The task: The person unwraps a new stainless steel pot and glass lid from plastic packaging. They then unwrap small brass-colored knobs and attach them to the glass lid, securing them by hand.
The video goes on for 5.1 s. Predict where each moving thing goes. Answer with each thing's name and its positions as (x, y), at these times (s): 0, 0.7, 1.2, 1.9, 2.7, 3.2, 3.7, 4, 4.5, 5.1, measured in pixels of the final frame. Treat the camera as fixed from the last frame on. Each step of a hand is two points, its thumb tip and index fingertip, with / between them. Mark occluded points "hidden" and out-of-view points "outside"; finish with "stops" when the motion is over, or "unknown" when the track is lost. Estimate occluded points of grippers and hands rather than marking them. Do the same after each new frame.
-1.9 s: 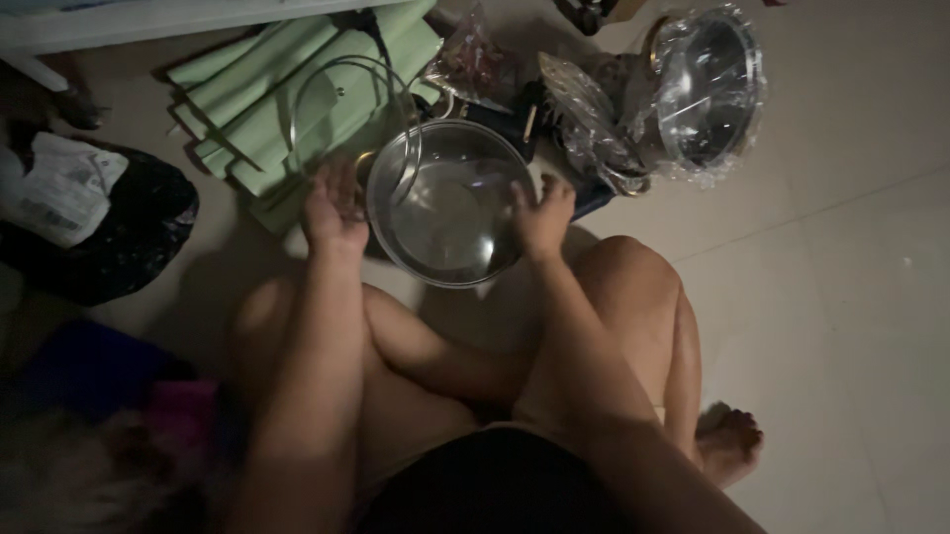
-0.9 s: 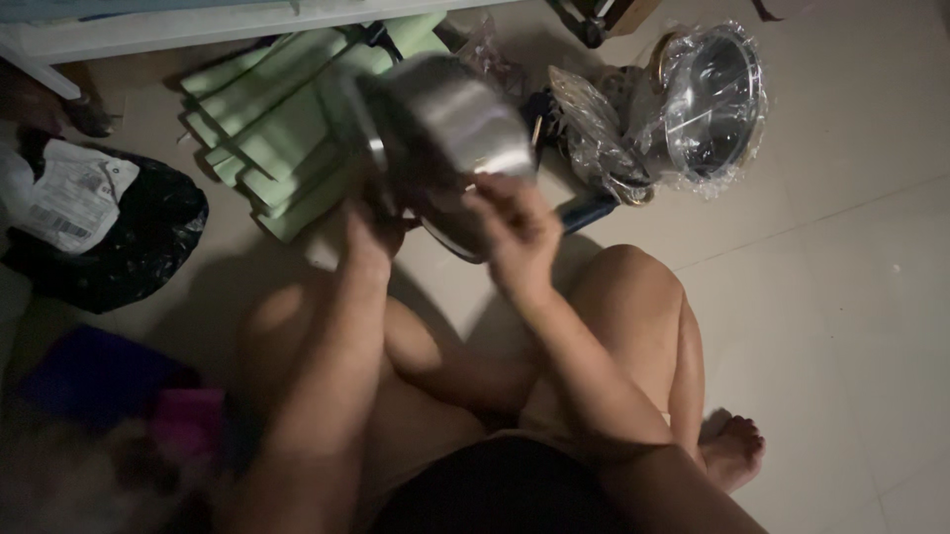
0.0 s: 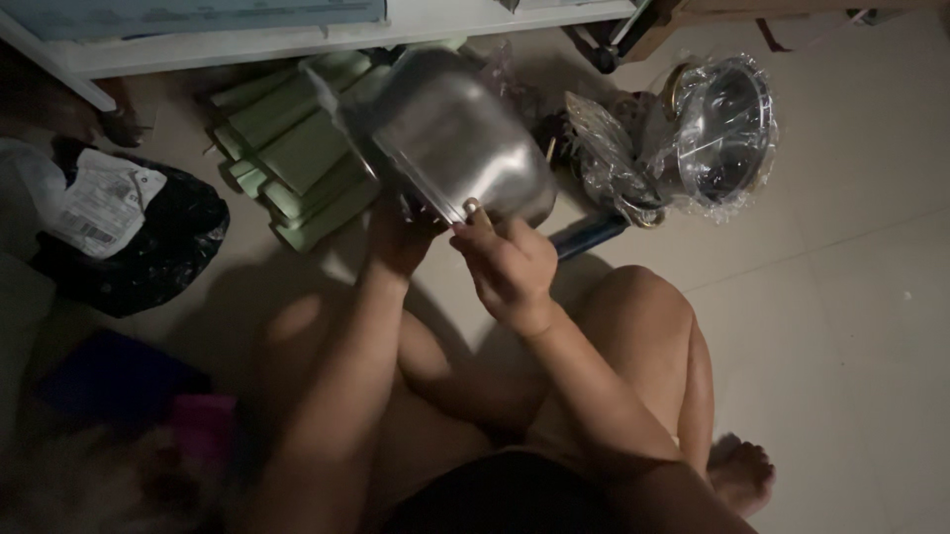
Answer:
steel pot with gold handles: (457, 145) (472, 122) (462, 127) (505, 138) (487, 239) (482, 217) stops
large glass lid: (378, 145) (399, 139) (387, 144) (452, 163) (483, 137) (482, 154) (458, 154) (398, 109) (380, 134) (380, 134)
stack of smaller glass lids: (367, 142) (386, 136) (376, 142) (435, 142) (359, 96) (467, 143) (432, 141) (343, 94) (264, 141) (245, 134)
plastic-wrapped steel pot: (721, 133) (721, 133) (721, 133) (721, 133) (721, 133) (721, 133) (875, 169) (755, 248) (739, 257) (739, 257)
left hand: (412, 187)/(419, 170) (413, 185)/(439, 180) (415, 184)/(445, 178) (439, 193)/(466, 199) (374, 178)/(376, 171) (429, 198)/(430, 188) (406, 185)/(411, 182) (326, 166)/(340, 153) (289, 183)/(312, 168) (361, 180)/(315, 156)
right hand: (456, 238)/(460, 222) (492, 215)/(500, 203) (482, 231)/(498, 222) (545, 179)/(561, 185) (586, 233)/(574, 229) (636, 186)/(694, 167) (777, 211)/(782, 209) (705, 261)/(725, 260) (664, 161)/(658, 128) (602, 166)/(601, 151)

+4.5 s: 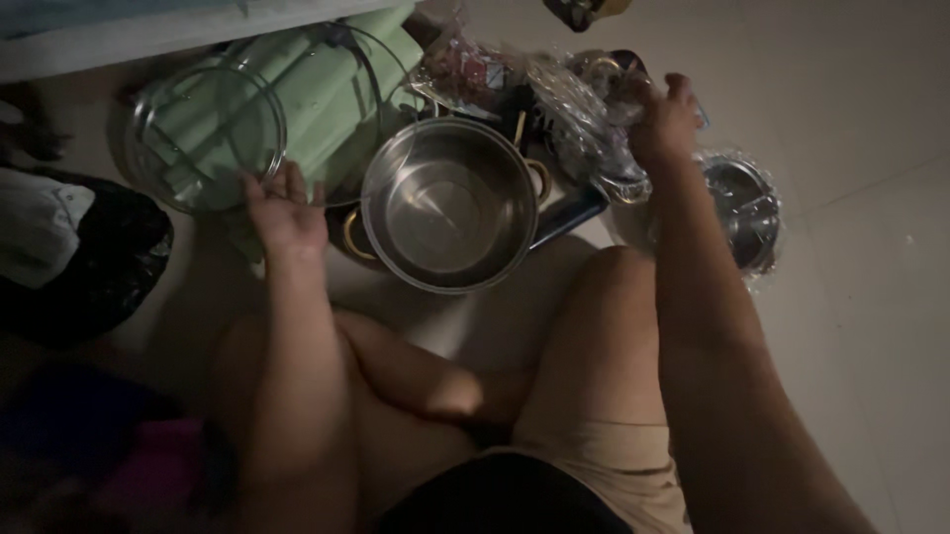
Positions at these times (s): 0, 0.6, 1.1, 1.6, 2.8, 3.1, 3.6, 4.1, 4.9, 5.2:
stack of smaller glass lids: (205, 136) (175, 141) stops
small clear plastic bag: hidden (578, 125) (418, 185) (411, 190) (425, 195) (428, 192) (432, 205) (434, 197) (460, 221) (404, 204)
left hand: (243, 179)/(268, 160) (319, 171)/(264, 149) (418, 214)/(410, 206) (426, 212)/(408, 212) (431, 219)/(421, 213) (439, 217)/(423, 205) (450, 228)/(436, 227) (438, 217)/(419, 203) (464, 225)/(444, 208) (404, 200)/(392, 182)
right hand: (643, 122)/(635, 86) (578, 134)/(576, 118) (432, 210)/(442, 180) (428, 228)/(440, 220) (480, 212)/(485, 205) (442, 228)/(445, 219) (464, 224)/(477, 216) (444, 226)/(449, 220) (501, 208)/(514, 205) (569, 179)/(575, 172)

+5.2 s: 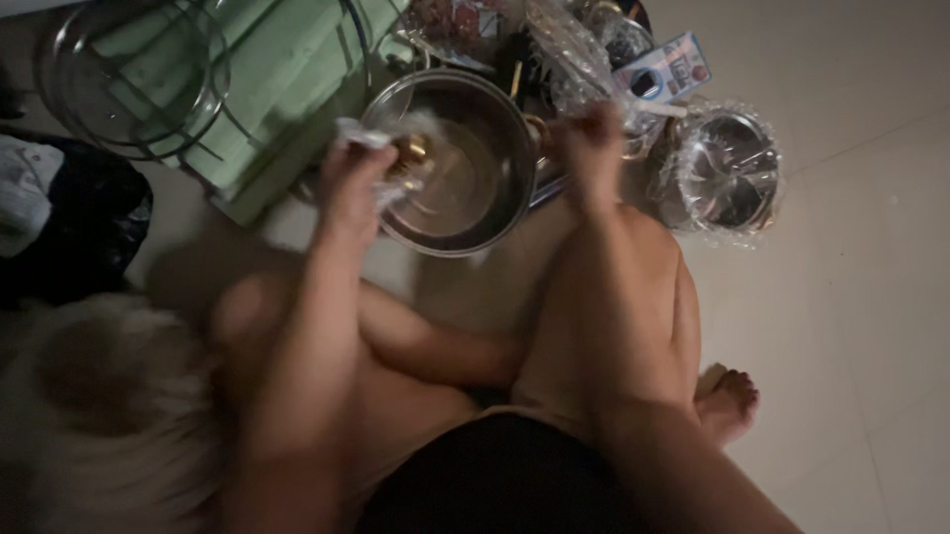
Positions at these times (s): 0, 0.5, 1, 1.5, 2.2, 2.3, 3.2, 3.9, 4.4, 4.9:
small clear plastic bag: (389, 157) (421, 167) (403, 161) (417, 167) (445, 144) (449, 147) (449, 160) (418, 155) (399, 167) (410, 158)
brass knob base: hidden (447, 180) (443, 188) (435, 191) (444, 223) stops
small brass knob: hidden hidden hidden hidden (453, 155) (460, 165) hidden (442, 182) stops
left hand: (388, 153)/(375, 134) (420, 167)/(402, 148) (420, 159)/(415, 144) (412, 157)/(422, 148) (421, 164)/(420, 155) (421, 164)/(424, 158) (420, 175)/(424, 153) (418, 168)/(398, 139) (420, 167)/(405, 153) (414, 160)/(420, 154)
right hand: (561, 129)/(566, 121) (453, 186)/(448, 162) (493, 157)/(482, 148) (476, 182)/(467, 163) (489, 130)/(483, 136) (487, 132)/(481, 137) (474, 123)/(470, 126) (454, 116)/(455, 117) (445, 166)/(433, 128) (454, 165)/(441, 156)

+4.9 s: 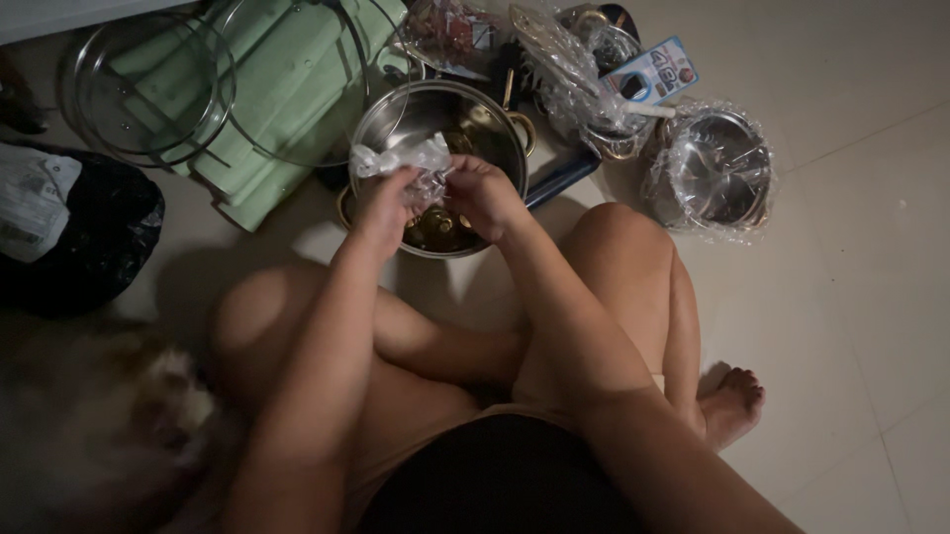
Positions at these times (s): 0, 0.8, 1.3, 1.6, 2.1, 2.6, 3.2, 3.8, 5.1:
large glass lid: (316, 76) (316, 76) (316, 76) (316, 76) (316, 76) (316, 76) (316, 76) (371, 100) (377, 102)
small clear plastic bag: (407, 166) (402, 165) (407, 172) (398, 167) (395, 162) (144, 268) (144, 331) (144, 331) hidden
brass knob base: hidden hidden hidden hidden hidden (465, 202) (472, 201) hidden (402, 102)
left hand: (411, 169)/(417, 163) (403, 168)/(402, 161) (413, 174)/(405, 163) (401, 170)/(391, 158) (393, 173)/(374, 148) (157, 287)/(122, 279) (287, 139)/(295, 140) (318, 145)/(330, 117) (312, 127)/(355, 104)
right hand: (450, 173)/(437, 164) (451, 177)/(428, 161) (446, 176)/(433, 178) (433, 182)/(422, 176) (431, 174)/(421, 172) (455, 180)/(453, 166) (462, 181)/(461, 172) (475, 202)/(478, 190) (422, 151)/(401, 114)

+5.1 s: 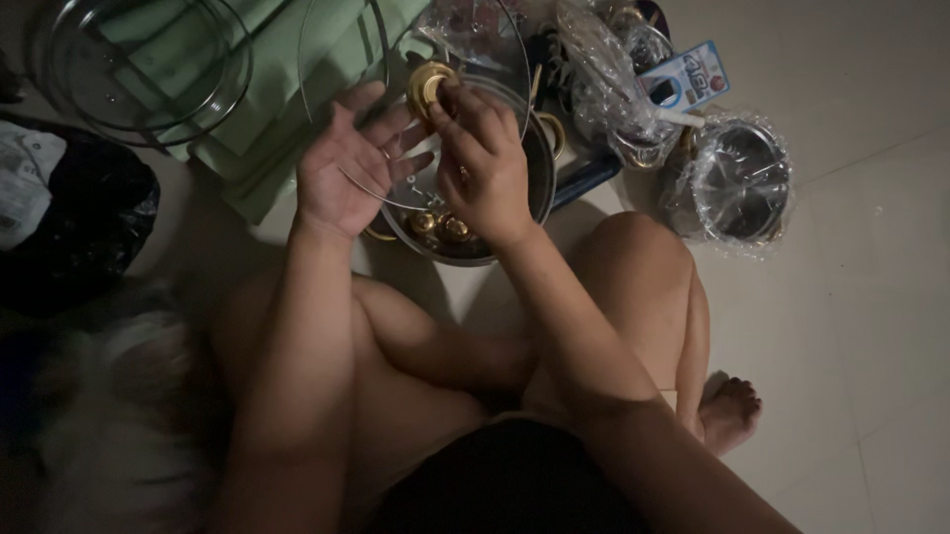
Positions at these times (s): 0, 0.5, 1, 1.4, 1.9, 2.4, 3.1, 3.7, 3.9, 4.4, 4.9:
large glass lid: (414, 92) (432, 101) (437, 126) (444, 125) (419, 90) (424, 97) (374, 71) (359, 67) (365, 69) (367, 73) (410, 95)
brass knob base: (432, 89) (436, 103) (446, 129) (446, 119) (421, 87) (434, 100) (374, 64) (363, 58) (372, 65) (375, 66) (399, 95)
left hand: (330, 109)/(377, 86) (329, 106)/(379, 93) (403, 138)/(358, 83) (421, 157)/(442, 123) (317, 144)/(399, 83) (364, 155)/(403, 79) (314, 131)/(338, 55) (304, 130)/(327, 53) (308, 130)/(335, 54) (315, 128)/(340, 50) (318, 118)/(370, 70)
right hand: (448, 143)/(431, 103) (484, 135)/(552, 78) (510, 153)/(511, 123) (502, 154)/(509, 116) (421, 191)/(402, 151) (415, 193)/(393, 159) (538, 123)/(549, 94) (429, 171)/(420, 155) (418, 171)/(414, 162) (486, 165)/(485, 160) (519, 119)/(522, 116)

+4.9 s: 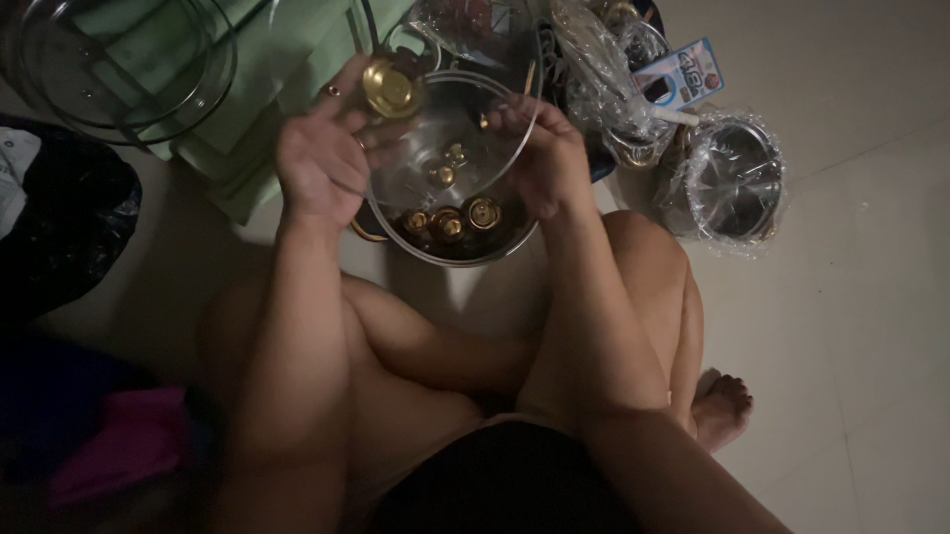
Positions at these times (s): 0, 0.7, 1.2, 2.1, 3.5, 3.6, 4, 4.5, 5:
large glass lid: (404, 86) (432, 111) (425, 100) (415, 94) (441, 95) (441, 95) (437, 102) (434, 103) (436, 88)
brass knob base: (392, 86) (405, 126) (397, 116) (389, 107) (423, 87) (427, 89) (440, 103) (436, 105) (445, 83)
left hand: (308, 109)/(362, 61) (350, 104)/(384, 93) (349, 107)/(378, 85) (325, 111)/(358, 77) (419, 138)/(421, 92) (420, 136)/(411, 91) (430, 140)/(428, 123) (427, 143)/(424, 125) (322, 131)/(299, 108)
right hand: (513, 112)/(517, 109) (458, 120)/(464, 102) (439, 154)/(439, 96) (426, 148)/(423, 93) (520, 141)/(453, 96) (529, 141)/(460, 95) (536, 138)/(465, 93) (534, 140)/(463, 98) (540, 135)/(475, 84)

